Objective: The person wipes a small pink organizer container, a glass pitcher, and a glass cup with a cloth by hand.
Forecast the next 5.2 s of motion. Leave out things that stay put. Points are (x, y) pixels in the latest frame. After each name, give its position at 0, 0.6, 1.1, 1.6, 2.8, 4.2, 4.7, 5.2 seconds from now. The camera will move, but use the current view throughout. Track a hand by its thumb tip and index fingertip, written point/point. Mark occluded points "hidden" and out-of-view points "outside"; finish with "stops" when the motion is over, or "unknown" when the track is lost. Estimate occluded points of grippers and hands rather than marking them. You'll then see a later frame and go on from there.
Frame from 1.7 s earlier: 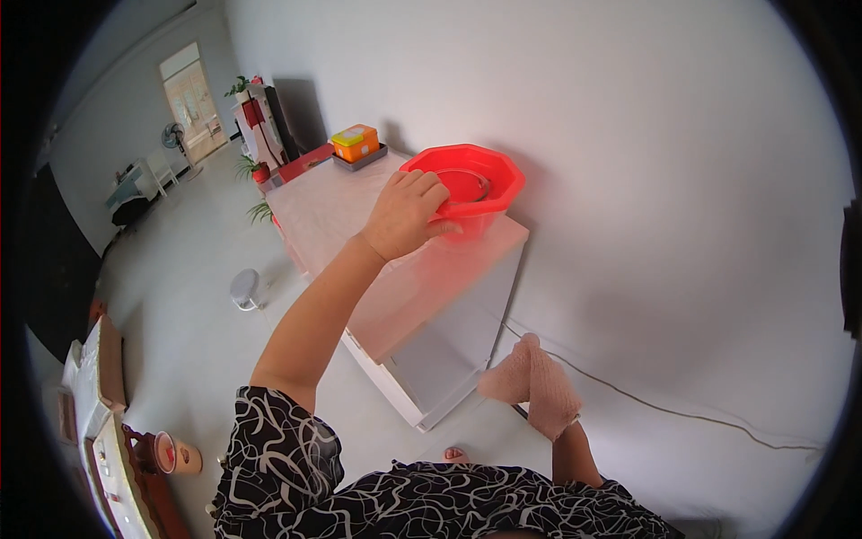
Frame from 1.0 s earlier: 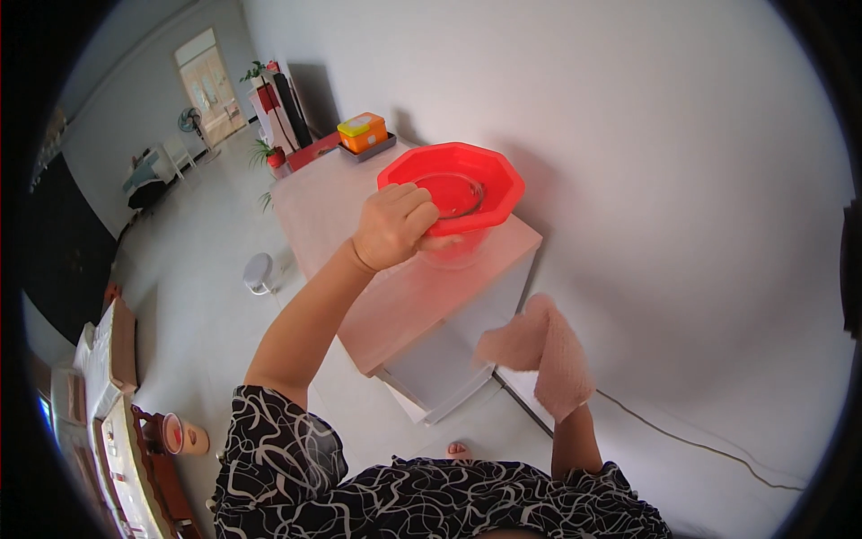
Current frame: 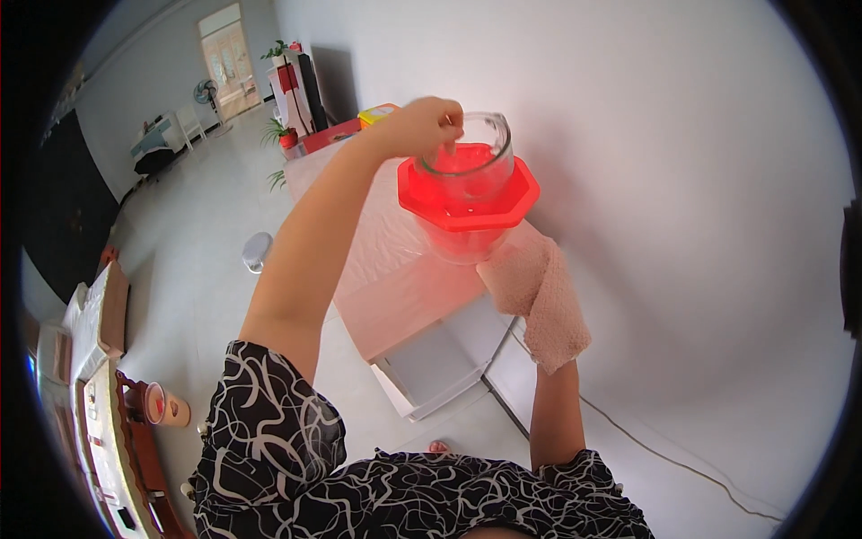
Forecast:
clear glass cup with handle: (466, 159) (300, 423) (228, 520) (227, 532) (234, 536) (229, 528) (248, 534) (207, 528)
pink cloth: (539, 292) (431, 417) (292, 481) (261, 476) (279, 504) (265, 518) (271, 518) (254, 477)
left hand: (459, 139)/(450, 142) (309, 369)/(310, 371) (232, 483)/(227, 476) (209, 494)/(221, 489) (267, 525)/(231, 506) (227, 530)/(235, 512) (239, 521)/(250, 509) (210, 520)/(211, 506)
right hand: (547, 279)/(544, 265) (390, 401)/(392, 372) (255, 476)/(253, 461) (237, 486)/(229, 464) (264, 515)/(261, 503) (244, 512)/(241, 499) (250, 511)/(241, 496) (244, 473)/(244, 466)

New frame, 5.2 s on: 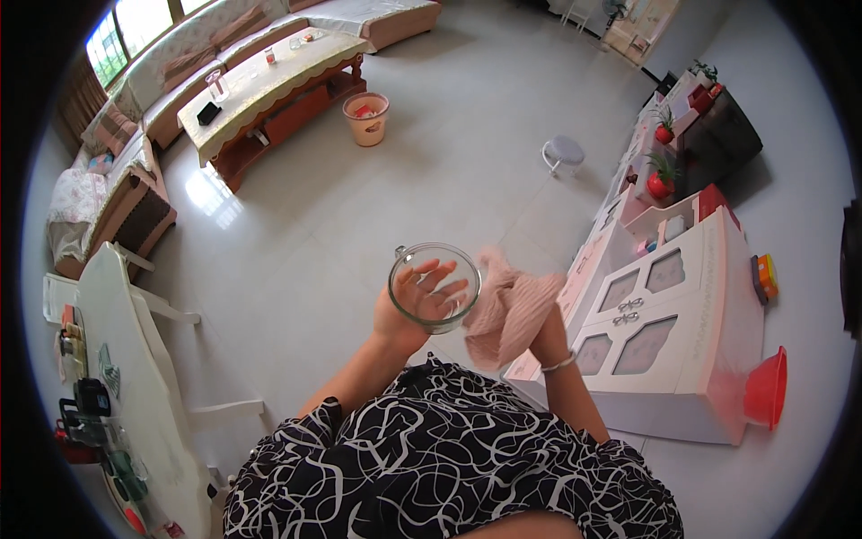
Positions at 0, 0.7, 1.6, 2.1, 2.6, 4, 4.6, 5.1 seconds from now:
clear glass cup with handle: (434, 287) (509, 295) (494, 333) (476, 323) (492, 310) (470, 288) (492, 284) (478, 291)
pink cloth: (509, 310) (521, 305) (493, 344) (496, 315) (525, 333) (510, 279) (509, 318) (529, 304)
left hand: (413, 268)/(442, 266) (471, 251)/(483, 252) (496, 283)/(510, 298) (474, 283)/(489, 293) (486, 263)/(503, 279) (469, 261)/(484, 264) (466, 247)/(497, 256) (452, 269)/(474, 275)
right hand: (513, 300)/(509, 291) (510, 276)/(478, 271) (482, 348)/(474, 345) (502, 333)/(495, 324) (518, 328)/(509, 306) (493, 291)/(492, 274) (535, 286)/(521, 301) (550, 280)/(552, 280)

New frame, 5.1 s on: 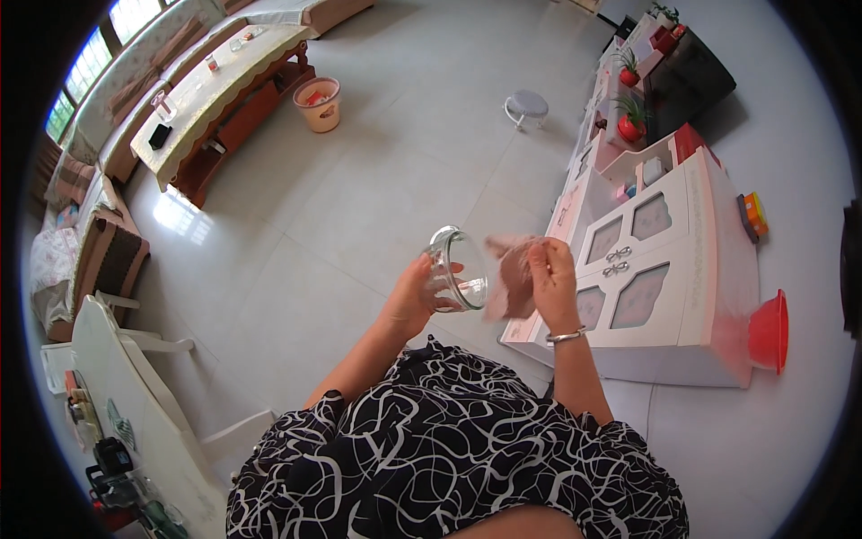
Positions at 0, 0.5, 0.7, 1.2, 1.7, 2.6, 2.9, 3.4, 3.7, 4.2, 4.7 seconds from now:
clear glass cup with handle: (455, 271) (472, 296) (481, 307) (472, 287) (483, 311) (468, 281) (486, 290) (459, 260) (469, 288) (470, 295) (459, 282)
pink cloth: (512, 276) (473, 301) (478, 300) (519, 310) (488, 327) (523, 306) (486, 294) (542, 277) (489, 288) (487, 274) (516, 257)
left hand: (423, 254)/(448, 254) (476, 294)/(467, 265) (487, 325)/(477, 263) (477, 324)/(464, 243) (475, 347)/(485, 271) (475, 318)/(457, 241) (491, 330)/(474, 251) (439, 255)/(446, 238) (447, 258)/(478, 266) (468, 284)/(456, 255) (414, 251)/(473, 264)
right hand: (530, 248)/(532, 246) (462, 307)/(468, 279) (466, 314)/(456, 298) (533, 281)/(519, 271) (476, 338)/(466, 317) (508, 270)/(488, 266) (489, 289)/(481, 279) (547, 285)/(549, 257) (478, 297)/(494, 273) (479, 276)/(486, 266) (555, 227)/(534, 232)

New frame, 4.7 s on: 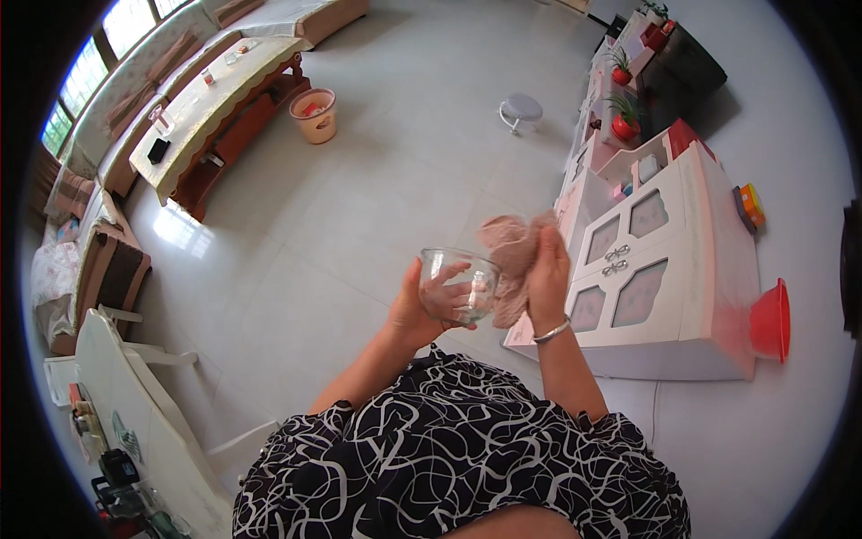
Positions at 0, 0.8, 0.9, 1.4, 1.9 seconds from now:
clear glass cup with handle: (458, 286) (453, 272) (444, 274) (465, 287) (465, 277)
pink cloth: (513, 259) (492, 310) (513, 270) (479, 326) (466, 309)
left hand: (413, 257)/(471, 267) (418, 279)/(433, 227) (399, 282)/(428, 225) (432, 274)/(444, 245) (481, 335)/(433, 248)
right hand: (550, 228)/(530, 234) (509, 252)/(498, 241) (535, 238)/(524, 221) (505, 246)/(485, 255) (503, 248)/(470, 249)

